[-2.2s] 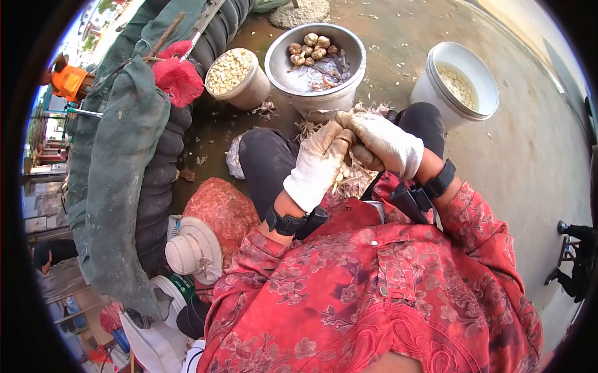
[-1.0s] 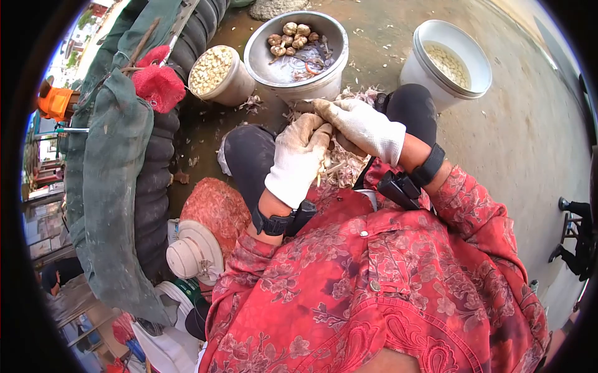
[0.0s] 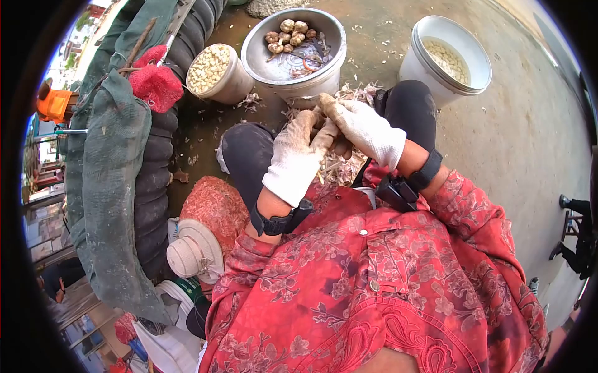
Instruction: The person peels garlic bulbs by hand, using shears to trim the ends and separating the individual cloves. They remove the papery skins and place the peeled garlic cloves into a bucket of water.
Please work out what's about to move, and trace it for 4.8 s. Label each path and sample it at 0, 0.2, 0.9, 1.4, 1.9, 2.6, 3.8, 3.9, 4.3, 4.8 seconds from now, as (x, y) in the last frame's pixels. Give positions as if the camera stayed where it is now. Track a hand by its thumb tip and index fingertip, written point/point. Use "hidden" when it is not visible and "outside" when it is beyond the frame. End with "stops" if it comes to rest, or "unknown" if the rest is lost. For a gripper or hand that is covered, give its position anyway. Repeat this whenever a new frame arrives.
partly peeled garlic bulb: (318, 150) (319, 150) (324, 150) (316, 151) (313, 154) (310, 156) (303, 148) (299, 145) (297, 144) (304, 145)
left hand: (332, 125)/(325, 123) (330, 127)/(328, 127) (318, 115)/(325, 120) (308, 114)/(324, 123) (301, 116)/(324, 114) (300, 117)/(321, 116) (293, 113)/(308, 114) (289, 113)/(303, 113) (282, 110)/(299, 114) (282, 108)/(298, 108)
right hand: (323, 98)/(318, 133) (325, 101)/(322, 139) (326, 101)/(318, 127) (320, 114)/(315, 121) (327, 109)/(316, 113) (336, 102)/(320, 113) (308, 136)/(307, 133) (307, 127)/(303, 132) (308, 127)/(308, 137) (321, 118)/(316, 126)

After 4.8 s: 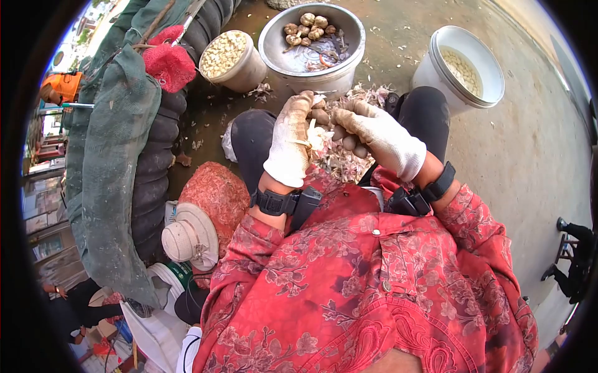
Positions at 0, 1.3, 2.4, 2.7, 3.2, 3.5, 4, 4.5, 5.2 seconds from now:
partly peeled garlic bulb: (318, 137) (311, 126) (331, 124) hidden hidden hidden (316, 42) (313, 32) (309, 34)
left hand: (300, 98)/(316, 99) (291, 83)/(312, 88) (304, 94)/(323, 104) (307, 93)/(331, 103) (312, 90)/(326, 103) (313, 72)/(327, 82) (302, 28)/(321, 34) (294, 18)/(311, 23) (297, 16)/(311, 25)
right hand: (339, 111)/(332, 119) (322, 116)/(324, 123) (331, 117)/(339, 120) (331, 112)/(339, 115) (335, 116)/(342, 116) (330, 92)/(338, 84) (330, 30)/(322, 39) (319, 18)/(319, 32) (310, 25)/(310, 28)

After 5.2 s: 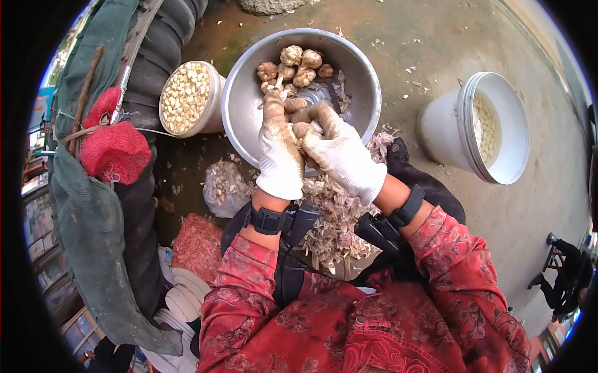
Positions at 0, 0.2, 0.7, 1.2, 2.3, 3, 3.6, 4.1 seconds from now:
partly peeled garlic bulb: (297, 137) (288, 135) (269, 140) (274, 142) (273, 143) (294, 157) (290, 157) (299, 159)
handful of peeled garlic cloves: hidden hidden (295, 137) (303, 132) (319, 138) (324, 143) stops
small metal shears: hidden hidden (293, 175) (294, 172) hidden hidden (304, 168) (309, 171)
left hand: (273, 95)/(299, 107) (261, 99)/(294, 105) (250, 106)/(280, 111) (257, 109)/(284, 116) (255, 107)/(277, 115) (302, 125)/(307, 128) (288, 126)/(298, 124) (300, 125)/(308, 122)
right hand: (299, 128)/(298, 122) (299, 120)/(295, 125) (280, 141)/(274, 139) (278, 135)/(284, 138) (312, 112)/(296, 124) (309, 114)/(310, 129) (314, 117)/(309, 139) (315, 116)/(306, 133)

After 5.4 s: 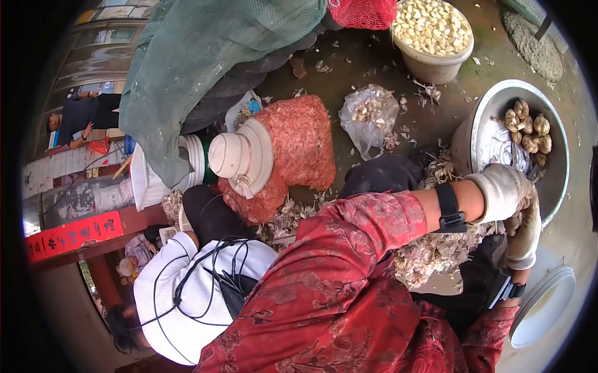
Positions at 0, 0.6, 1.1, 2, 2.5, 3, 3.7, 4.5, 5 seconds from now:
partly peeled garlic bulb: hidden hidden (501, 180) (513, 196) (514, 202) (514, 203) (514, 203) (517, 197) (523, 227)
handful of peeled garlic cloves: hidden hidden hidden (523, 206) (528, 214) (523, 213) (527, 212) (541, 231) (542, 312)
left hand: (520, 205)/(518, 198) (509, 184)/(506, 174) (512, 149)/(517, 159) (529, 178)/(530, 180) (531, 183)/(535, 185) (532, 185)/(533, 187) (532, 181)/(534, 183) (535, 163)/(535, 177) (551, 178)/(546, 211)
right hand: (535, 195)/(528, 181) (511, 188)/(521, 158) (530, 166)/(521, 153) (547, 187)/(535, 180) (547, 197)/(540, 193) (544, 197)/(534, 189) (547, 200)/(538, 197) (561, 221)/(551, 218) (559, 314)/(555, 318)

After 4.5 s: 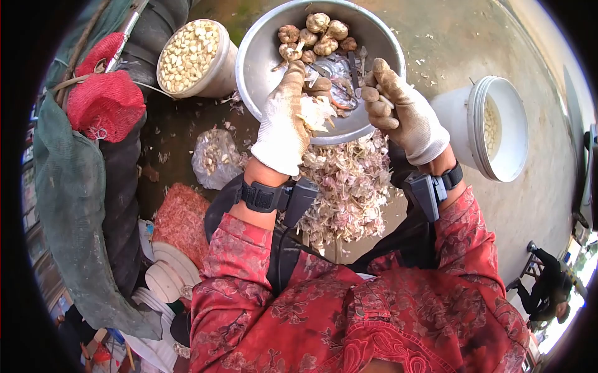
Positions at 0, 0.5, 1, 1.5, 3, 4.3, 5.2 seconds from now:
partly peeled garlic bulb: (316, 112) (328, 134) (336, 157) (348, 150) (341, 147) (334, 117) (349, 103)
handful of peeled garlic cloves: (385, 101) (496, 138) hidden hidden hidden hidden hidden
left hand: (296, 70)/(316, 76) (291, 68)/(343, 90) (321, 107)/(358, 112) (341, 116)/(356, 116) (333, 107)/(348, 109) (320, 89)/(343, 99) (345, 73)/(359, 82)
right hand: (389, 68)/(375, 80) (515, 120)/(517, 126) (330, 182)/(334, 150) (340, 164)/(349, 136) (346, 130)/(341, 129) (338, 131)/(331, 135) (362, 93)/(350, 103)

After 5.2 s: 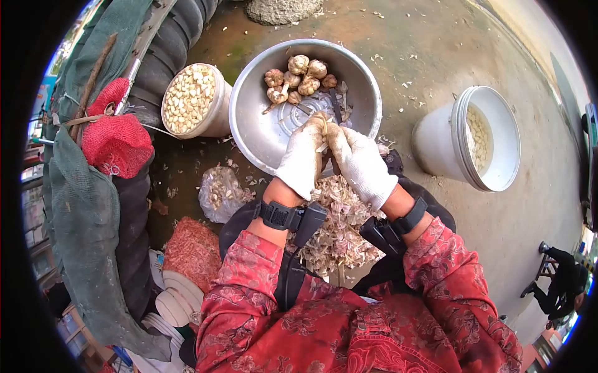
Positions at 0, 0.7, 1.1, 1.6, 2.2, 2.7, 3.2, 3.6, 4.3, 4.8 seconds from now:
partly peeled garlic bulb: (323, 142) (337, 124) (329, 128) (326, 127) (341, 135) (334, 131) (333, 126) (334, 133) (343, 143) (341, 148)
small metal shears: hidden hidden hidden hidden (338, 167) hidden hidden hidden hidden (347, 158)
left hand: (318, 115)/(331, 121) (323, 108)/(338, 114) (323, 116)/(336, 129) (320, 112)/(332, 122) (329, 119)/(341, 117) (324, 112)/(338, 111) (321, 102)/(340, 108) (325, 107)/(342, 112) (337, 120)/(346, 121) (347, 131)/(349, 132)
right hand: (331, 132)/(325, 141) (346, 122)/(334, 142) (338, 118)/(331, 132) (335, 123)/(332, 129) (353, 116)/(348, 140) (356, 119)/(345, 115) (345, 132)/(344, 124) (342, 120)/(336, 125) (358, 109)/(352, 120) (353, 116)/(349, 130)

